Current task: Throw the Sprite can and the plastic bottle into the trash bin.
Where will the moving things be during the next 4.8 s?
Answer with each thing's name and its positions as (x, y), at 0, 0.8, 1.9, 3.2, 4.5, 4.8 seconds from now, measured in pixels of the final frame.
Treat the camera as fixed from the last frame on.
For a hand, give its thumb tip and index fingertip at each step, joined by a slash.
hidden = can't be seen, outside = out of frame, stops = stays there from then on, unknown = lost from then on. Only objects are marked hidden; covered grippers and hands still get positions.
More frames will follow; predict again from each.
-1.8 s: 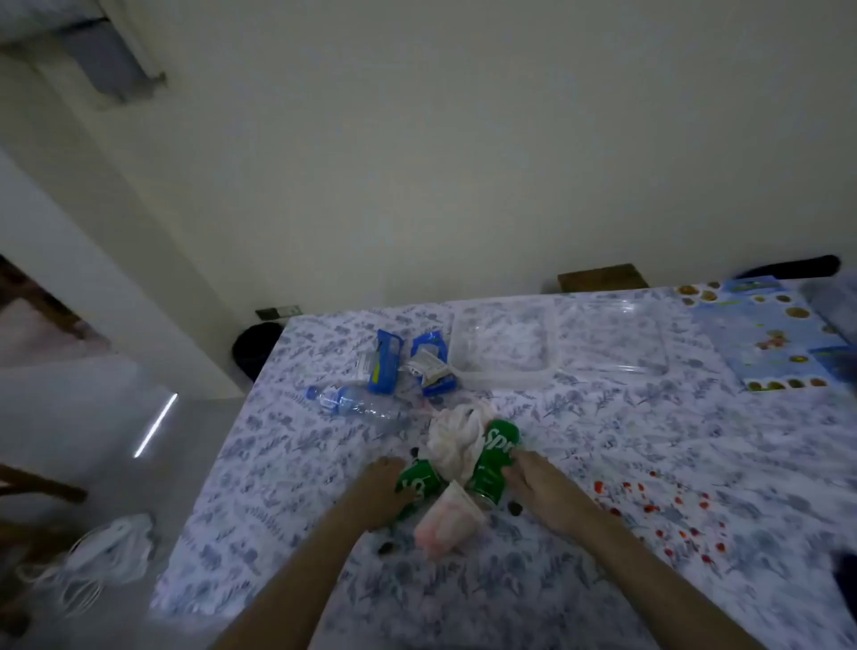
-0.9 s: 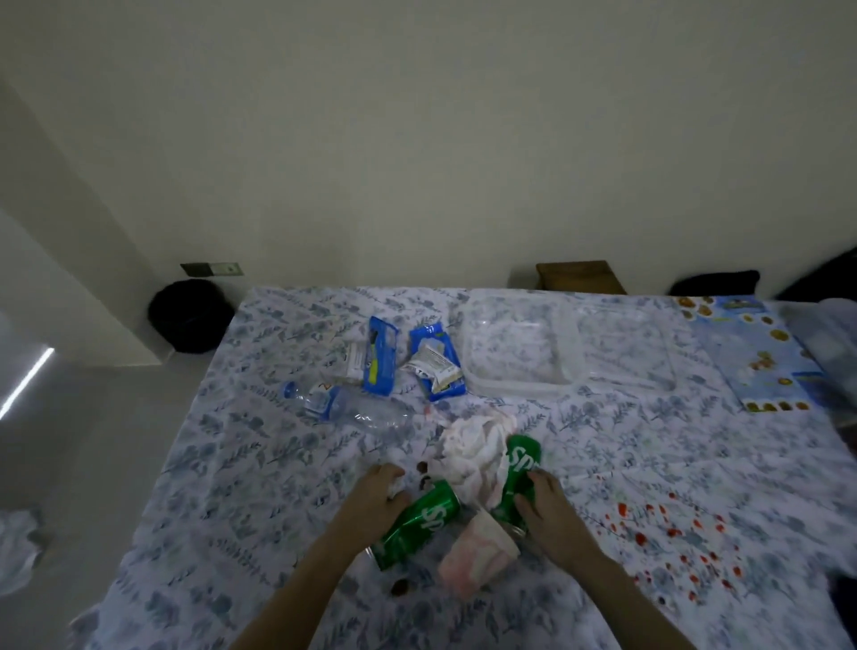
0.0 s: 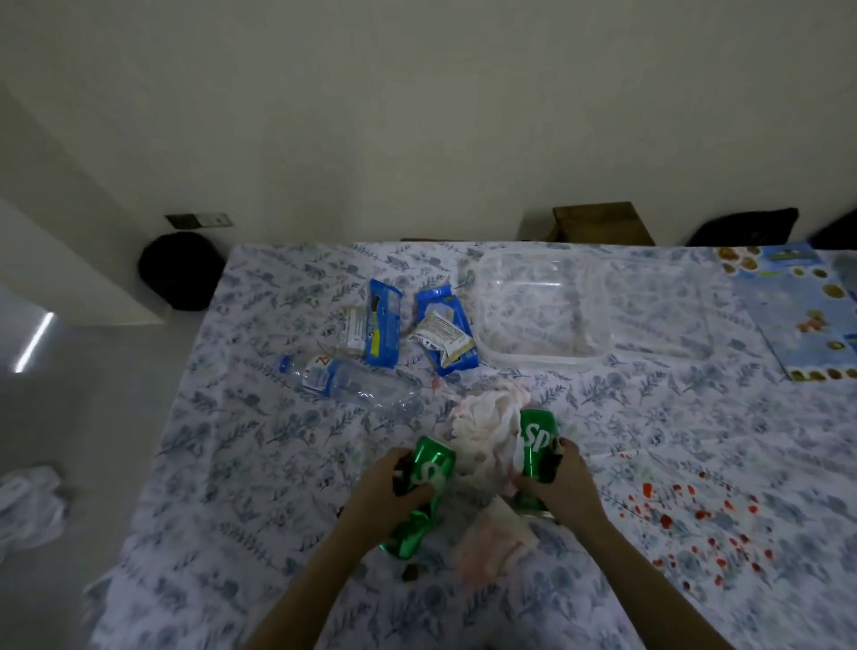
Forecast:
green Sprite can: (419, 496) (335, 505) (258, 475) (175, 489) (213, 516) (224, 511)
green Sprite can: (537, 460) (437, 381) (333, 402) (216, 443) (227, 491) (226, 482)
clear plastic bottle: (355, 382) (355, 382) (339, 359) (234, 397) (248, 501) (252, 508)
left hand: (430, 482)/(417, 452) (335, 479)/(325, 478) (240, 444)/(241, 444) (142, 474)/(155, 474) (195, 498)/(200, 506) (202, 496)/(207, 500)
right hand: (509, 482)/(546, 454) (431, 410)/(436, 364) (319, 434)/(350, 338) (184, 474)/(240, 385) (189, 497)/(237, 496) (205, 483)/(250, 479)

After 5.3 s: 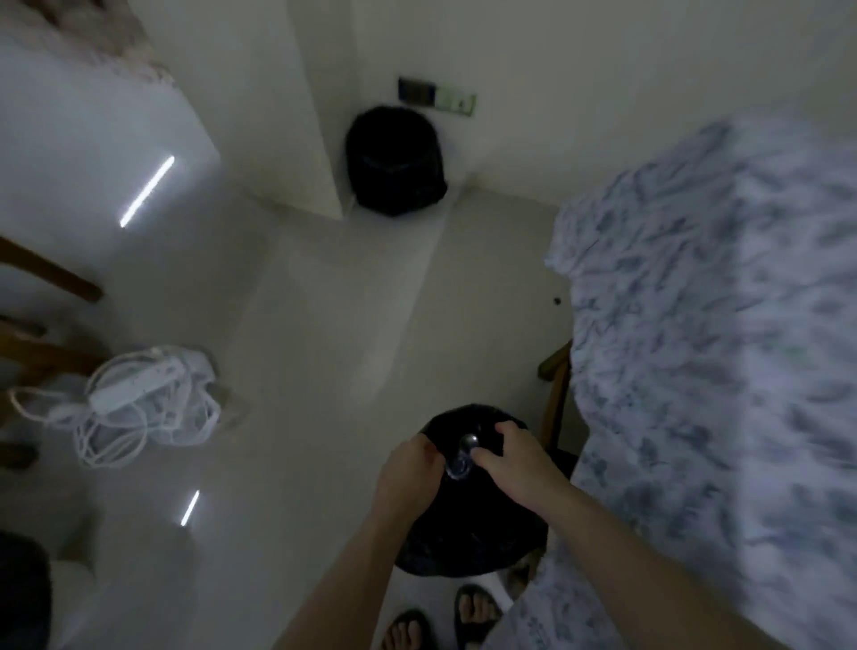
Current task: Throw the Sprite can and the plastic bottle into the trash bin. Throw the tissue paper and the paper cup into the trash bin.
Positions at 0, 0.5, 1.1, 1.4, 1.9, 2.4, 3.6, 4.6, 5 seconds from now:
left hand: (434, 453)/(434, 462) outside outside outside outside outside outside outside outside
right hand: (470, 444)/(493, 426) outside outside outside outside outside outside outside outside

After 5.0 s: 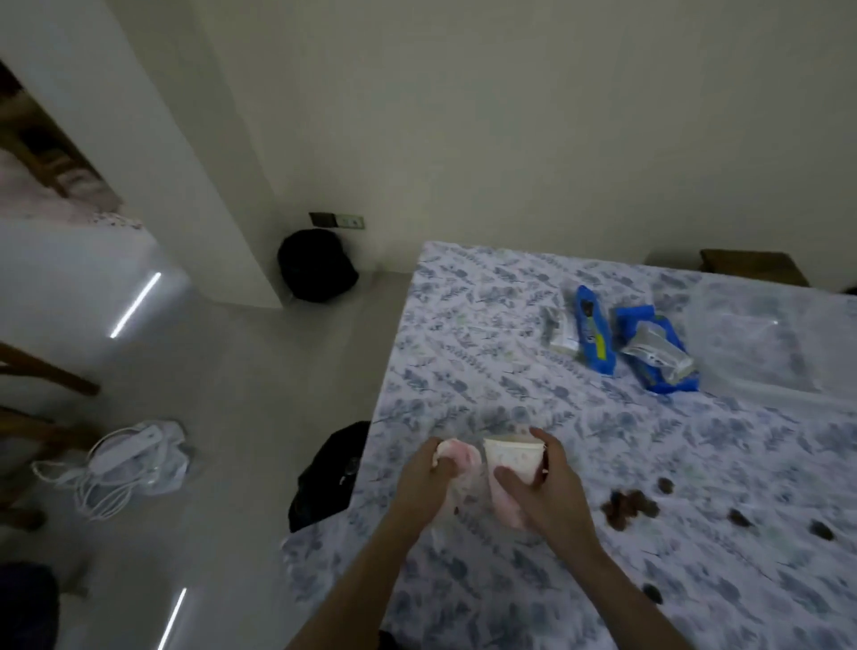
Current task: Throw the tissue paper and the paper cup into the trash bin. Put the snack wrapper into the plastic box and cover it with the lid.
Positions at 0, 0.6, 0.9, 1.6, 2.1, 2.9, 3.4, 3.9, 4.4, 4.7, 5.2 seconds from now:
crumpled white tissue: (455, 472) (276, 463) (284, 455) (331, 472) (334, 474) hidden hidden hidden hidden hidden hidden
pink paper cup: (513, 478) (316, 451) (311, 445) (357, 470) (348, 459) hidden hidden hidden hidden hidden hidden
small white snack packet: (659, 352) (659, 352) (659, 352) (659, 352) (659, 352) (659, 352) (659, 352) (659, 352) (659, 352) (659, 352) (643, 343)
left hand: (458, 454)/(464, 462) (274, 449)/(287, 448) (278, 453)/(284, 453) (328, 471)/(326, 474) (323, 471)/(327, 473) (423, 402)/(424, 410) (594, 530)/(596, 543) (621, 488)/(628, 497) (587, 389)/(592, 385) (568, 356)/(564, 345) (566, 335)/(561, 329)
right hand: (498, 466)/(528, 425) (305, 455)/(322, 411) (295, 454)/(324, 413) (346, 474)/(372, 454) (342, 465)/(363, 446) (429, 439)/(448, 419) (677, 591)/(687, 568) (703, 528)/(706, 499) (683, 445)/(689, 419) (658, 390)/(666, 364) (645, 378)/(640, 337)

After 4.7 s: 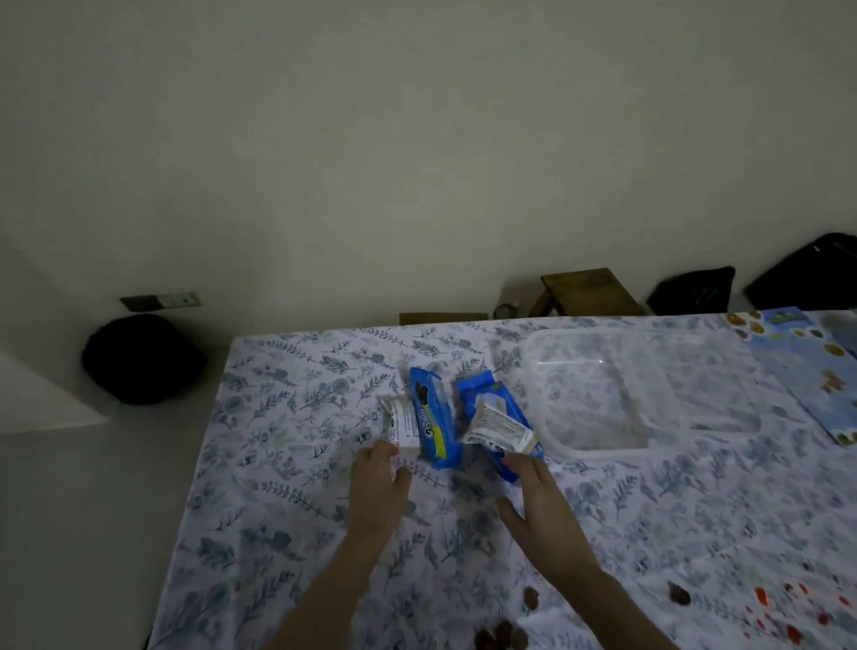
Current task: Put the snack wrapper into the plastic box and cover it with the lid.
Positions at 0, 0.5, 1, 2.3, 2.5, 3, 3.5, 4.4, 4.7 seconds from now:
small white snack packet: (399, 422) (411, 424) (473, 387) (555, 416) stops
small white snack packet: (499, 429) (483, 423) (549, 384) (582, 409) stops
narrow blue Oreo packet: (434, 417) (434, 417) (434, 417) (428, 407) (424, 412) (442, 428) (574, 377) (576, 387) (576, 387)
wide blue snack packet: (497, 422) (497, 422) (497, 422) (492, 410) (488, 412) (484, 416) (613, 374) (606, 409) (606, 409)
left hand: (402, 467)/(398, 452) (401, 434)/(396, 426) (454, 385)/(452, 371) (466, 433)/(433, 396) (456, 449)/(443, 408) (447, 434)/(443, 405) (581, 380)/(585, 356) (615, 408)/(593, 390) (573, 424)/(560, 383)
right hand: (497, 495)/(500, 458) (493, 462)/(480, 415) (538, 393)/(544, 356) (489, 493)/(492, 435) (493, 507)/(499, 446) (478, 445)/(499, 407) (621, 396)/(640, 374) (685, 428)/(692, 413) (685, 444)/(691, 429)

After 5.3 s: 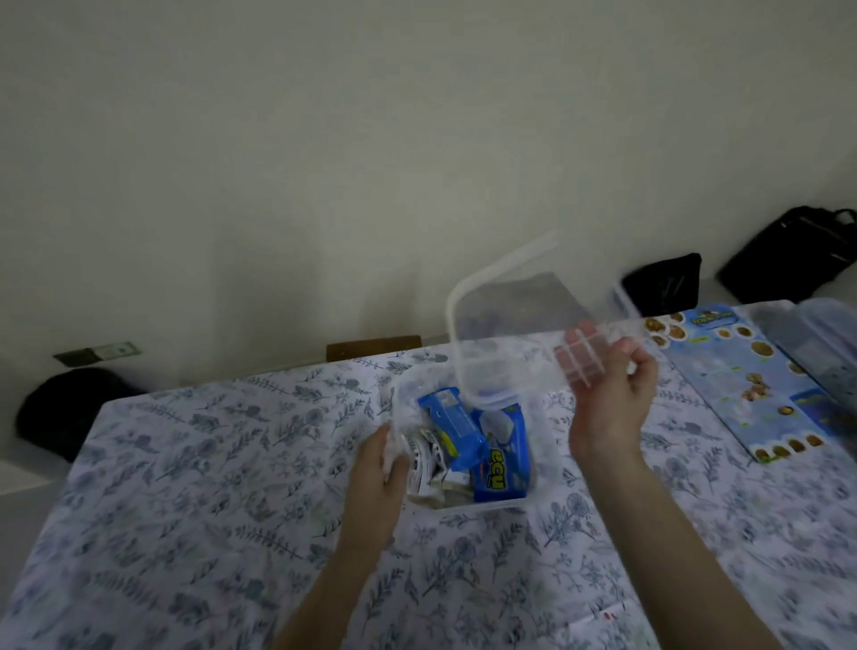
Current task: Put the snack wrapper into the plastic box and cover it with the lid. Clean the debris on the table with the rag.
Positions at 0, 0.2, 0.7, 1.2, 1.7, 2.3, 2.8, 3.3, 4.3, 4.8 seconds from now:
narrow blue Oreo packet: (453, 428) (453, 428) (453, 428) (453, 428) (453, 428) (453, 428) (453, 428) (384, 425) (232, 468) (232, 468)
wide blue snack packet: (499, 452) (499, 452) (499, 452) (499, 452) (499, 452) (499, 452) (499, 452) (435, 435) (283, 464) (283, 464)
clear plastic box: (467, 442) (467, 442) (467, 442) (467, 442) (467, 442) (467, 442) (467, 442) (404, 434) (253, 465) (253, 465)
clear plastic lid: (542, 322) (469, 372) (471, 423) (470, 424) (470, 425) (467, 424) (466, 419) (401, 423) (254, 451) (254, 451)
left hand: (401, 452)/(387, 422) (387, 407)/(375, 397) (415, 437)/(389, 411) (414, 443)/(389, 416) (427, 441)/(395, 405) (454, 409)/(425, 369) (446, 402)/(415, 365) (339, 458)/(315, 439) (244, 568)/(261, 523) outside
right hand: (626, 340)/(617, 347) (567, 392)/(558, 396) (569, 464)/(564, 485) (530, 436)/(550, 411) (524, 431)/(548, 400) (494, 403)/(525, 363) (506, 399)/(531, 366) (454, 440)/(480, 411) (370, 573)/(360, 542) outside

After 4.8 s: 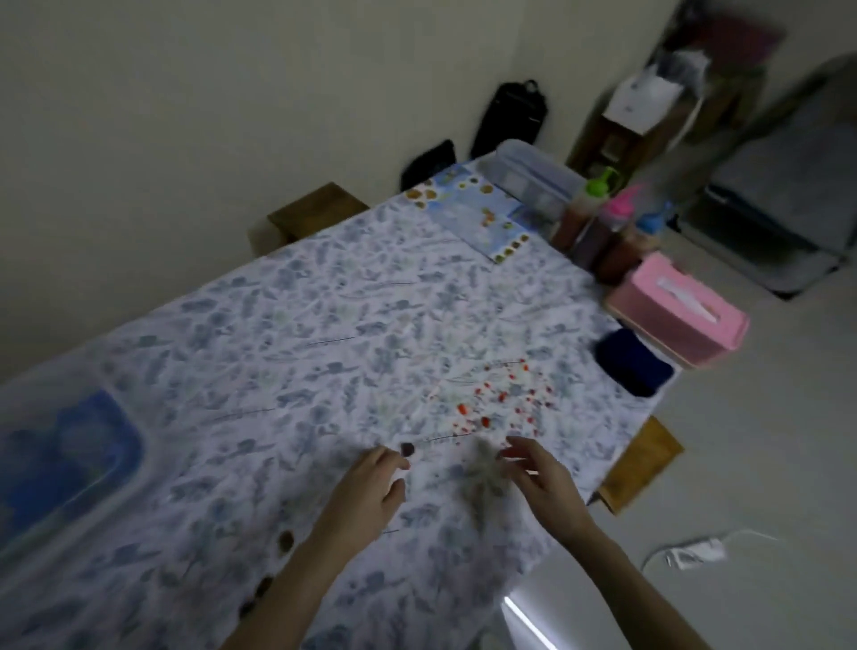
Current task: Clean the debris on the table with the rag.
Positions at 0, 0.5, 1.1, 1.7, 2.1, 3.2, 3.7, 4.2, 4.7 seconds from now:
dark blue rag: (632, 362) (663, 334) (614, 327) (402, 415) (361, 465) (235, 564) (204, 593) outside outside
left hand: (403, 471)/(410, 461) (465, 357)/(464, 341) (459, 359)/(457, 339) (244, 571)/(239, 540) outside outside outside outside outside
right hand: (510, 463)/(504, 441) (611, 384)/(611, 353) (594, 360)/(598, 330) (399, 438)/(401, 398) (369, 472)/(386, 427) (263, 526)/(285, 492) (238, 574)/(259, 515) (217, 610)/(195, 578) (366, 628)/(366, 552)

